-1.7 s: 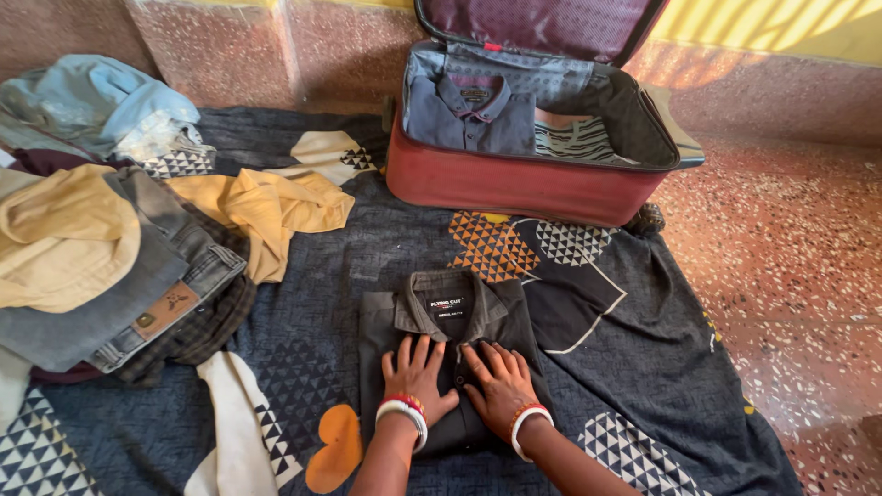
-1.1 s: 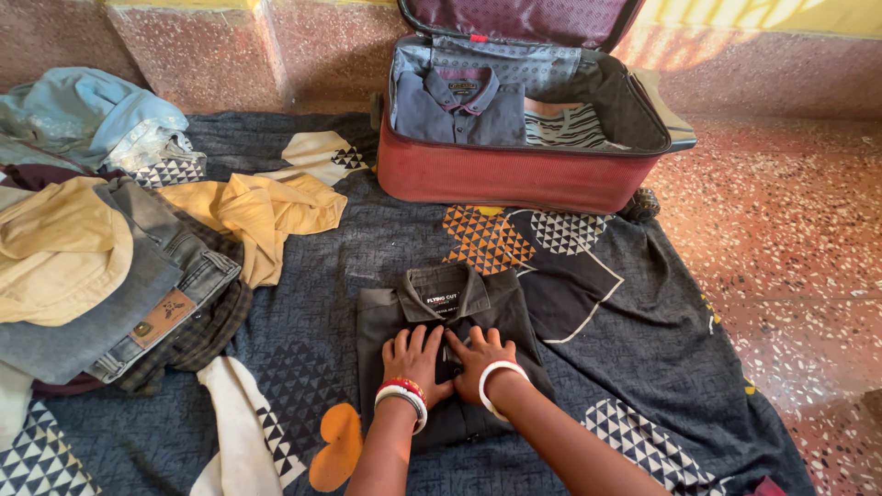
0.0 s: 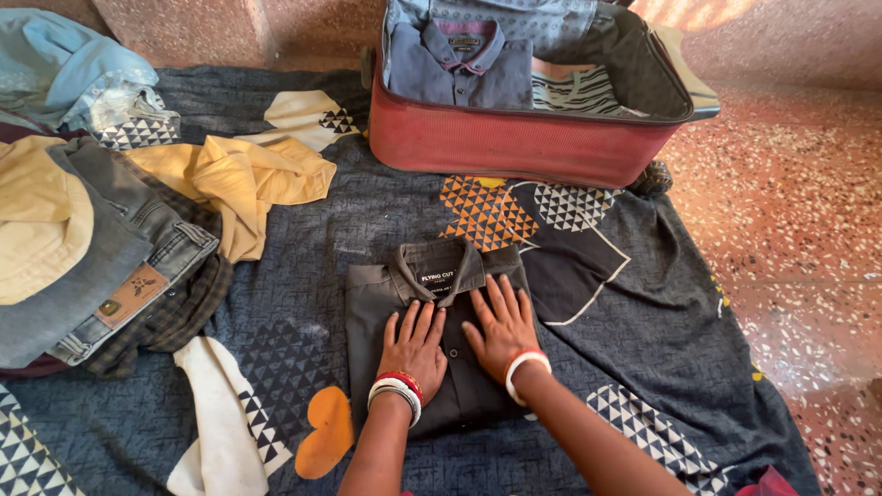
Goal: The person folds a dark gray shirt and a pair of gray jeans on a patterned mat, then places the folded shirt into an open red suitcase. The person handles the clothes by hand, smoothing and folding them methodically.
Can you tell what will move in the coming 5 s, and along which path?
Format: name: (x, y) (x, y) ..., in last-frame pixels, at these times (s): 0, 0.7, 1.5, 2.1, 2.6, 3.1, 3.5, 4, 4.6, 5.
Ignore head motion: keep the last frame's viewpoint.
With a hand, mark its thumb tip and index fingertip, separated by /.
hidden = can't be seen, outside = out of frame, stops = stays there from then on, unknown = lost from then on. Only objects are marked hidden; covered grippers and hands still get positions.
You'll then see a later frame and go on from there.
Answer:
dark gray collared shirt: (448, 339) (451, 342) (451, 342) (441, 341) (434, 346) (437, 344) (440, 342) (443, 342) (441, 347) (449, 359)
left hand: (438, 350)/(439, 308) (438, 349)/(439, 307) (438, 350)/(438, 309) (421, 330)/(405, 296) (383, 284)/(372, 260) (399, 298)/(392, 273) (400, 286)/(394, 267) (438, 318)/(413, 283) (384, 369)/(345, 337) (380, 378)/(344, 373)
right hand: (465, 326)/(475, 287) (489, 288)/(494, 256) (482, 265)/(489, 237) (442, 322)/(441, 285) (442, 325)/(441, 286) (443, 322)/(445, 285) (442, 322)/(445, 284) (448, 324)/(461, 282) (504, 351)/(531, 317) (516, 366)/(533, 356)

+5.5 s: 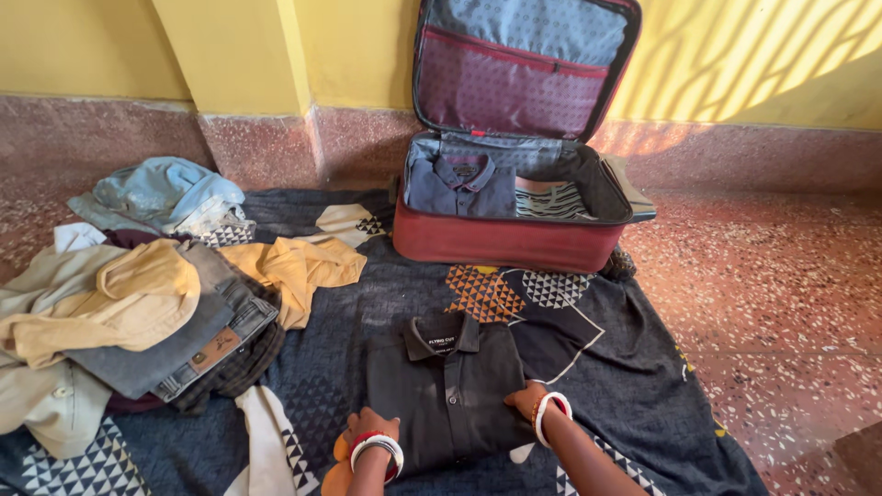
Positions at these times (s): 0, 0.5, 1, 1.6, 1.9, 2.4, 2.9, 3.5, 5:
dark gray collared shirt: (449, 391) (449, 394) (457, 396) (454, 394) (453, 386) (481, 351) (528, 332) (534, 209) (526, 217)
left hand: (396, 419)/(369, 416) (391, 422)/(370, 412) (409, 417)/(395, 390) (395, 401)/(378, 409) (398, 394)/(388, 399) (420, 346)/(409, 338) (479, 310)/(474, 282) (489, 188)/(497, 178) (492, 236)/(465, 216)
right hand: (506, 398)/(511, 394) (503, 393)/(511, 395) (511, 399)/(525, 395) (507, 390)/(524, 382) (508, 380)/(517, 360) (552, 353)/(551, 334) (595, 336)/(591, 317) (593, 201)/(601, 188) (560, 224)/(566, 207)

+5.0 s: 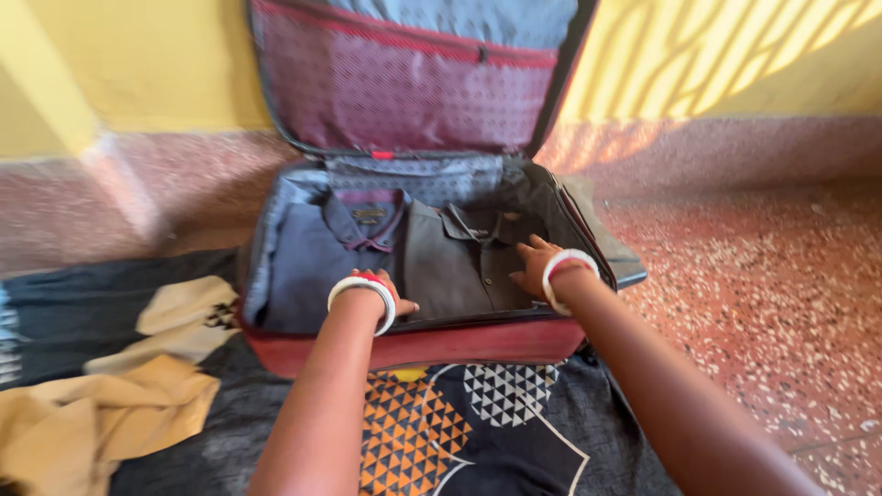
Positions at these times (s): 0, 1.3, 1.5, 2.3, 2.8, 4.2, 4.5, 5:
dark gray collared shirt: (469, 265) (492, 230) stops
left hand: (417, 311)/(380, 277) outside outside outside outside unknown
right hand: (515, 281)/(522, 251) outside/(327, 406) outside outside outside unknown

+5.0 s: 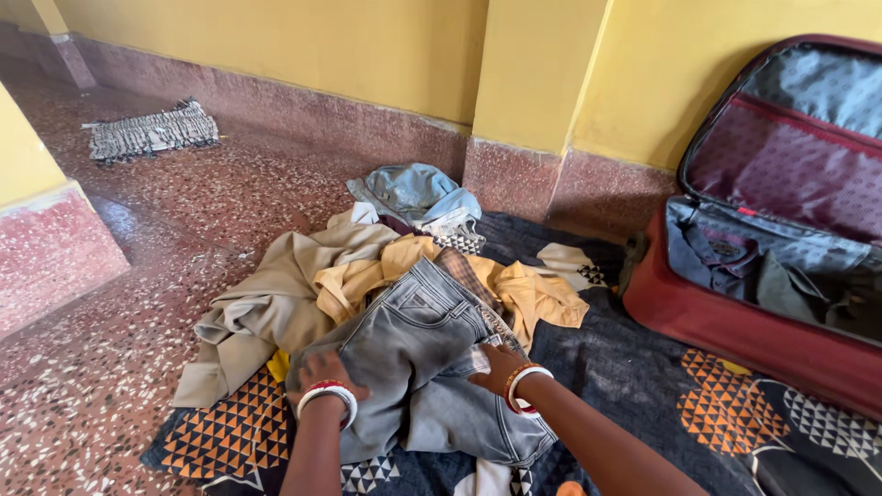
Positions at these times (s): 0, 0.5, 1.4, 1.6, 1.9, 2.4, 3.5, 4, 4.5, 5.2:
gray jeans: (420, 365) (425, 370) (450, 344) (501, 321) (663, 311) outside outside outside outside outside
left hand: (369, 399)/(330, 351) (372, 411)/(318, 353) (392, 327)/(355, 293) (447, 264)/(410, 233) (573, 248)/(533, 213) (598, 346)/(588, 333) (584, 488)/(586, 458) (623, 489)/(592, 470) (570, 438)/(557, 432) (612, 456)/(600, 426)
right hand: (472, 380)/(482, 344) (491, 373)/(506, 341) (518, 301)/(526, 286) (602, 225)/(609, 204) (836, 149)/(856, 114) (846, 371)/(868, 346) outside outside outside outside

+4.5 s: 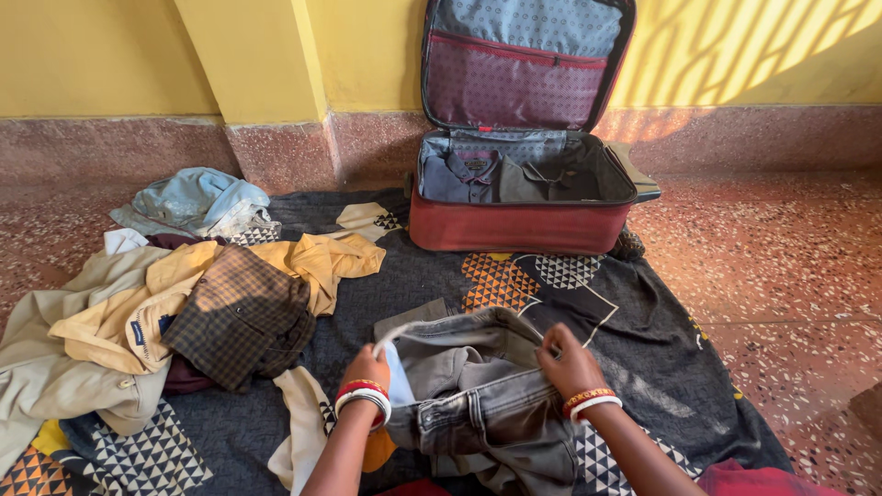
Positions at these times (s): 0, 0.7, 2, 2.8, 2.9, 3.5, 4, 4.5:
gray jeans: (475, 397) (463, 386) (470, 360) (217, 29) (213, 72) (417, 368) (545, 324) (507, 357)
left hand: (382, 347)/(377, 348) (418, 346)/(409, 329) (324, 266)/(318, 283) outside outside (313, 248)/(308, 262) (587, 160)/(577, 143) (444, 351)/(437, 343)
right hand: (538, 353)/(547, 348) (514, 400)/(530, 377) (581, 353)/(575, 324) outside outside (523, 334)/(536, 348) (688, 340)/(694, 347) (555, 372)/(554, 355)

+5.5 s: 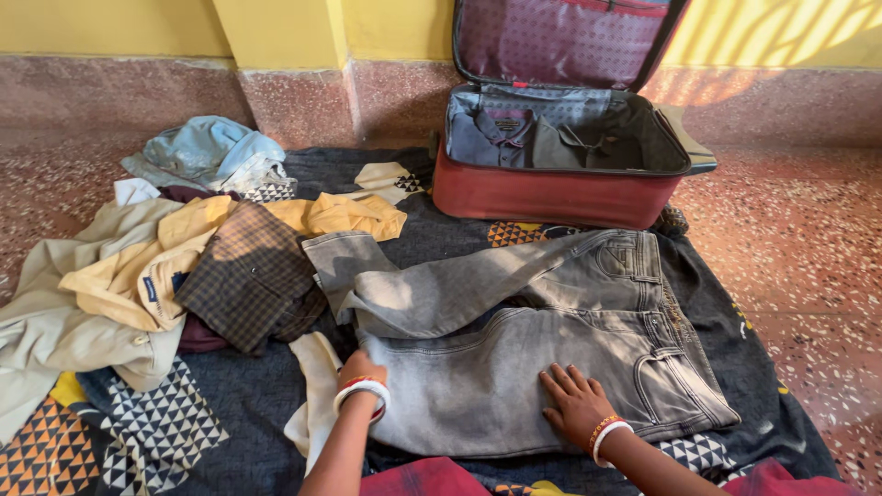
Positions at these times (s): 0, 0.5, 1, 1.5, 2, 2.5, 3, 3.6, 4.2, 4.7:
gray jeans: (510, 344) (523, 342) (526, 341) (523, 343) (526, 345) (510, 329) (511, 330) (508, 332) (526, 329) (529, 329)
left hand: (377, 365)/(365, 352) (438, 353)/(402, 336) (429, 368)/(388, 353) (380, 355)/(360, 344) (439, 370)/(427, 335) (499, 401)/(480, 352) (493, 393)/(475, 346) (537, 391)/(521, 366) (541, 441)/(537, 408) (536, 422)/(536, 411)
right hand: (547, 412)/(543, 373) (543, 408)/(541, 370) (539, 403)/(539, 365) (546, 413)/(544, 372) (553, 414)/(551, 376) (528, 391)/(526, 355) (672, 353)/(685, 327) (665, 350)/(685, 345) (701, 334)/(713, 331) (687, 309)/(698, 297)

